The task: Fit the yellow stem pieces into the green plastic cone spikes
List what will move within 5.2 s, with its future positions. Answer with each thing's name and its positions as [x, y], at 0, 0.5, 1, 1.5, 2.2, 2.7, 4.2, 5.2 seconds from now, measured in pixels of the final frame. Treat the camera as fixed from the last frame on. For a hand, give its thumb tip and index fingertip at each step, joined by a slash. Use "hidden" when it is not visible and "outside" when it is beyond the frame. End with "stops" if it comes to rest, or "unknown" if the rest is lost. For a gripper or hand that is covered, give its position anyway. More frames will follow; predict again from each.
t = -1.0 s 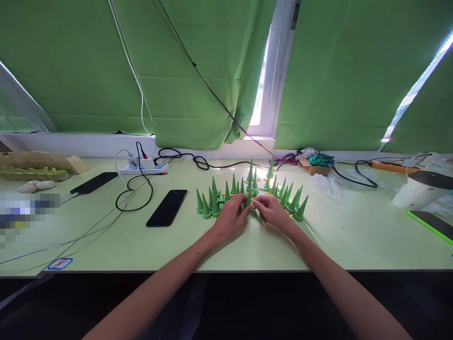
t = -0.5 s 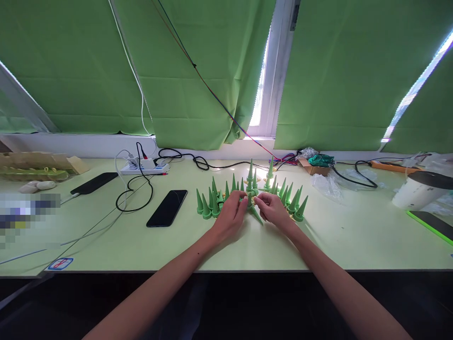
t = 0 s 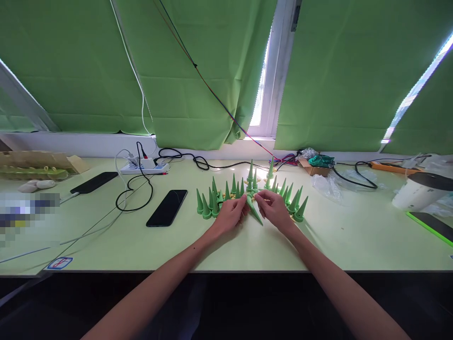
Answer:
green plastic cone spike: [253, 210] [251, 212] [250, 203] [250, 203] [251, 200] [251, 204] [251, 204] [255, 202]
left hand: [247, 196]/[247, 215] [252, 200]/[246, 214] [255, 205]/[247, 212] [256, 208]/[251, 207] [252, 203]/[249, 210] [250, 196]/[248, 210] [252, 208]/[254, 206] [250, 198]/[249, 214]

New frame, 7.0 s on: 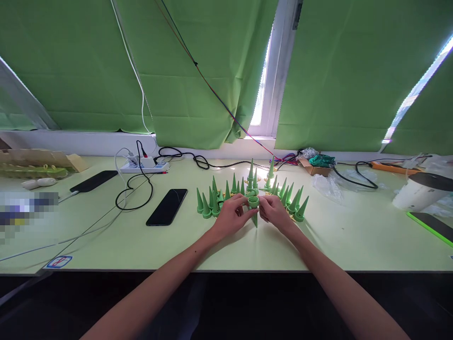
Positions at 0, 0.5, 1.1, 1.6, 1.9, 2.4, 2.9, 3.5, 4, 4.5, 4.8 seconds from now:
left hand: [259, 210]/[249, 212] [255, 210]/[257, 205] [250, 200]/[247, 206] [254, 200]/[250, 211] [257, 205]/[249, 210] [258, 208]/[251, 206] [255, 208]/[256, 206] [248, 194]/[248, 202] [255, 200]/[252, 210] [258, 209]/[251, 200] [258, 209]/[253, 199]

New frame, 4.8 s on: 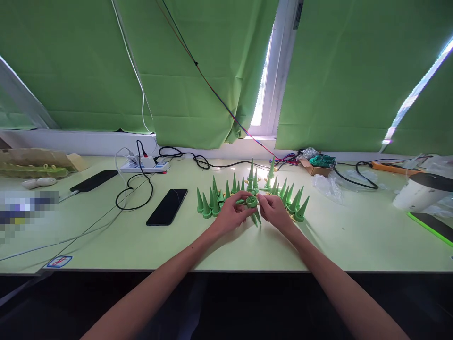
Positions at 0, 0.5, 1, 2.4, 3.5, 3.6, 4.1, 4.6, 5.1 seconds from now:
left hand: [259, 209]/[253, 199] [247, 193]/[253, 212] [249, 195]/[255, 215] [254, 209]/[257, 204] [257, 205]/[249, 212] [258, 206]/[249, 210] [257, 207]/[252, 201] [247, 193]/[255, 214] [249, 194]/[256, 212]

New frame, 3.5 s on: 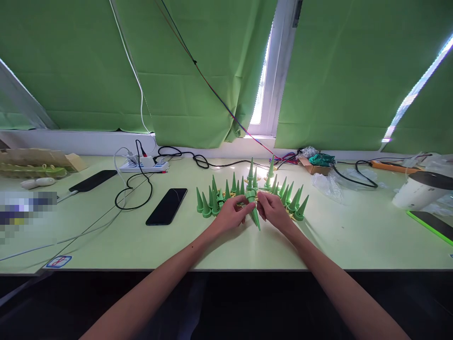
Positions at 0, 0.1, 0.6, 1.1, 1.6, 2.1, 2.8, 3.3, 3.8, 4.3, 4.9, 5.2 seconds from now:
green plastic cone spike: [253, 210] [253, 209] [252, 199] [250, 200] [251, 202] [252, 200] [252, 201] [252, 198] [255, 206] [251, 204] [252, 197] [250, 200]
left hand: [257, 204]/[249, 211] [258, 206]/[249, 209] [256, 206]/[252, 200] [247, 193]/[255, 214] [249, 194]/[256, 212] [259, 208]/[252, 212] [257, 209]/[253, 206] [250, 194]/[251, 214] [254, 198]/[251, 212] [258, 211]/[252, 200] [254, 200]/[250, 212] [247, 191]/[255, 213]

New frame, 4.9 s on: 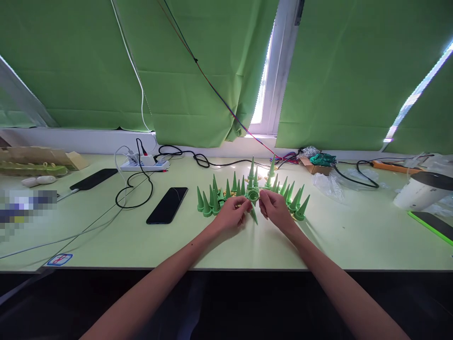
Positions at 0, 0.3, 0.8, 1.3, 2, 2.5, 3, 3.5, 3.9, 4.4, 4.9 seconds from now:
green plastic cone spike: [253, 196] [250, 199] [251, 202] [253, 201] [253, 201] [255, 197] [254, 207] [253, 203] [251, 201] [250, 199] [250, 204]
left hand: [254, 199]/[251, 211] [247, 190]/[255, 213] [250, 193]/[255, 211] [260, 208]/[251, 213] [257, 210]/[253, 209] [251, 196]/[249, 206] [255, 200]/[250, 211] [259, 210]/[247, 210] [259, 209]/[251, 205] [248, 191]/[251, 209] [251, 194]/[253, 208]

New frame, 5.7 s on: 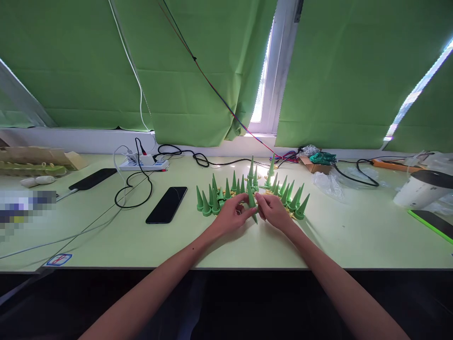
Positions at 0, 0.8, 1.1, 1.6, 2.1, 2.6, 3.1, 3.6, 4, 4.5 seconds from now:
left hand: [259, 209]/[251, 208] [253, 199]/[250, 195] [251, 195]/[250, 200] [255, 202]/[251, 195] [258, 206]/[252, 195] [244, 189]/[249, 218] [247, 191]/[258, 211] [256, 199]/[254, 209] [259, 208]/[255, 209] [259, 210]/[255, 205]

